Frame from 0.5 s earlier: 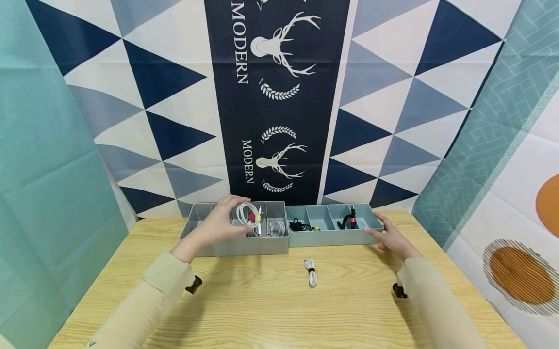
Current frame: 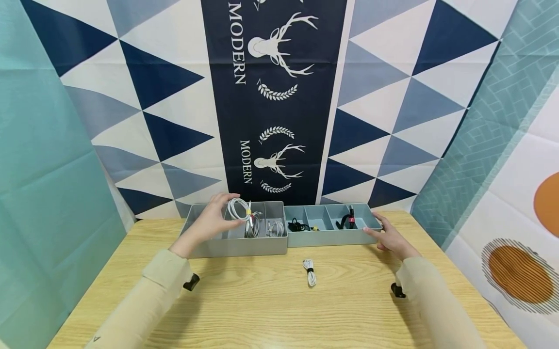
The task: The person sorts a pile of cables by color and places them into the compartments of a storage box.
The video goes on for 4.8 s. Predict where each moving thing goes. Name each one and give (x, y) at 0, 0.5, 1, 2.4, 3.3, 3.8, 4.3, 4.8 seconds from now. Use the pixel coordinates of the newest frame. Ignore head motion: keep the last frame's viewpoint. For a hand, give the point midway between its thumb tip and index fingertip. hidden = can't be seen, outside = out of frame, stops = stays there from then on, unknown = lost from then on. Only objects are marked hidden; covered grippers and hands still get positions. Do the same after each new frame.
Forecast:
coiled white cable with yellow tie: (239, 210) (233, 210) (229, 213) (231, 222) (232, 223) stops
left hand: (251, 209) (245, 208) (241, 210) (242, 219) stops

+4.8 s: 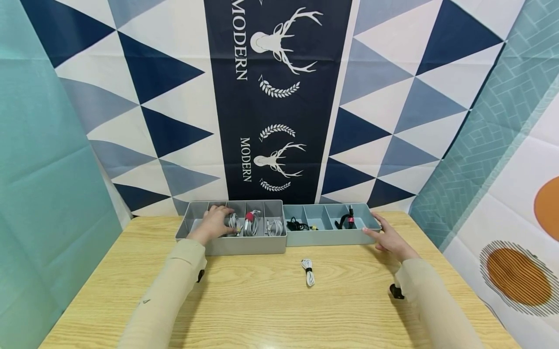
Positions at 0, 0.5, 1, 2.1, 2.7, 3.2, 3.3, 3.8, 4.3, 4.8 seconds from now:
left hand: (244, 220) (243, 217) (244, 211) (265, 213) (278, 221) (291, 231) (293, 233) (302, 242) (307, 251) (312, 262)

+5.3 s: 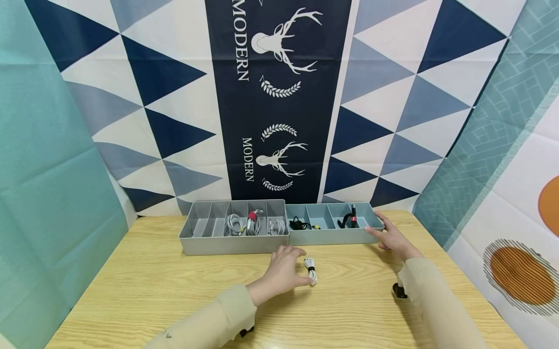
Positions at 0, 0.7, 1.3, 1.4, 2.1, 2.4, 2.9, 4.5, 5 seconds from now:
bundled white cable with black tie: (311, 271) (312, 270) (314, 269) (314, 270) (314, 269) (312, 268) (309, 270) hidden (286, 258)

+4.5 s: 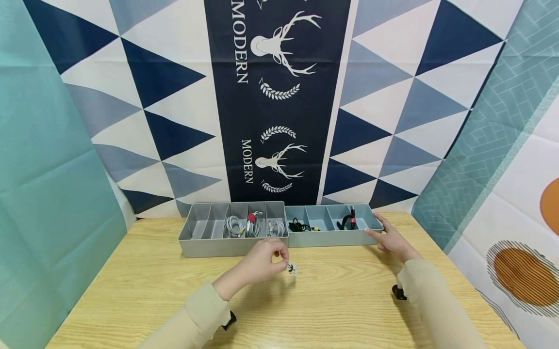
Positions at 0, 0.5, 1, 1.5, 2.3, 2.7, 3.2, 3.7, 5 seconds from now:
bundled white cable with black tie: hidden (285, 260) (282, 251) (276, 241) (259, 221) (246, 214) (234, 209) (224, 207) (213, 216)

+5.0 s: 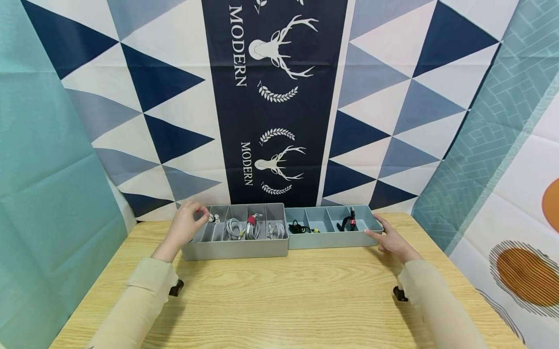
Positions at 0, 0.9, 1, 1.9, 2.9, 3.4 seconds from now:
bundled white cable with black tie: (213, 218) (215, 230) (216, 231) (215, 234) stops
left hand: (216, 215) (221, 225) (221, 226) (221, 228) (222, 221) (223, 218)

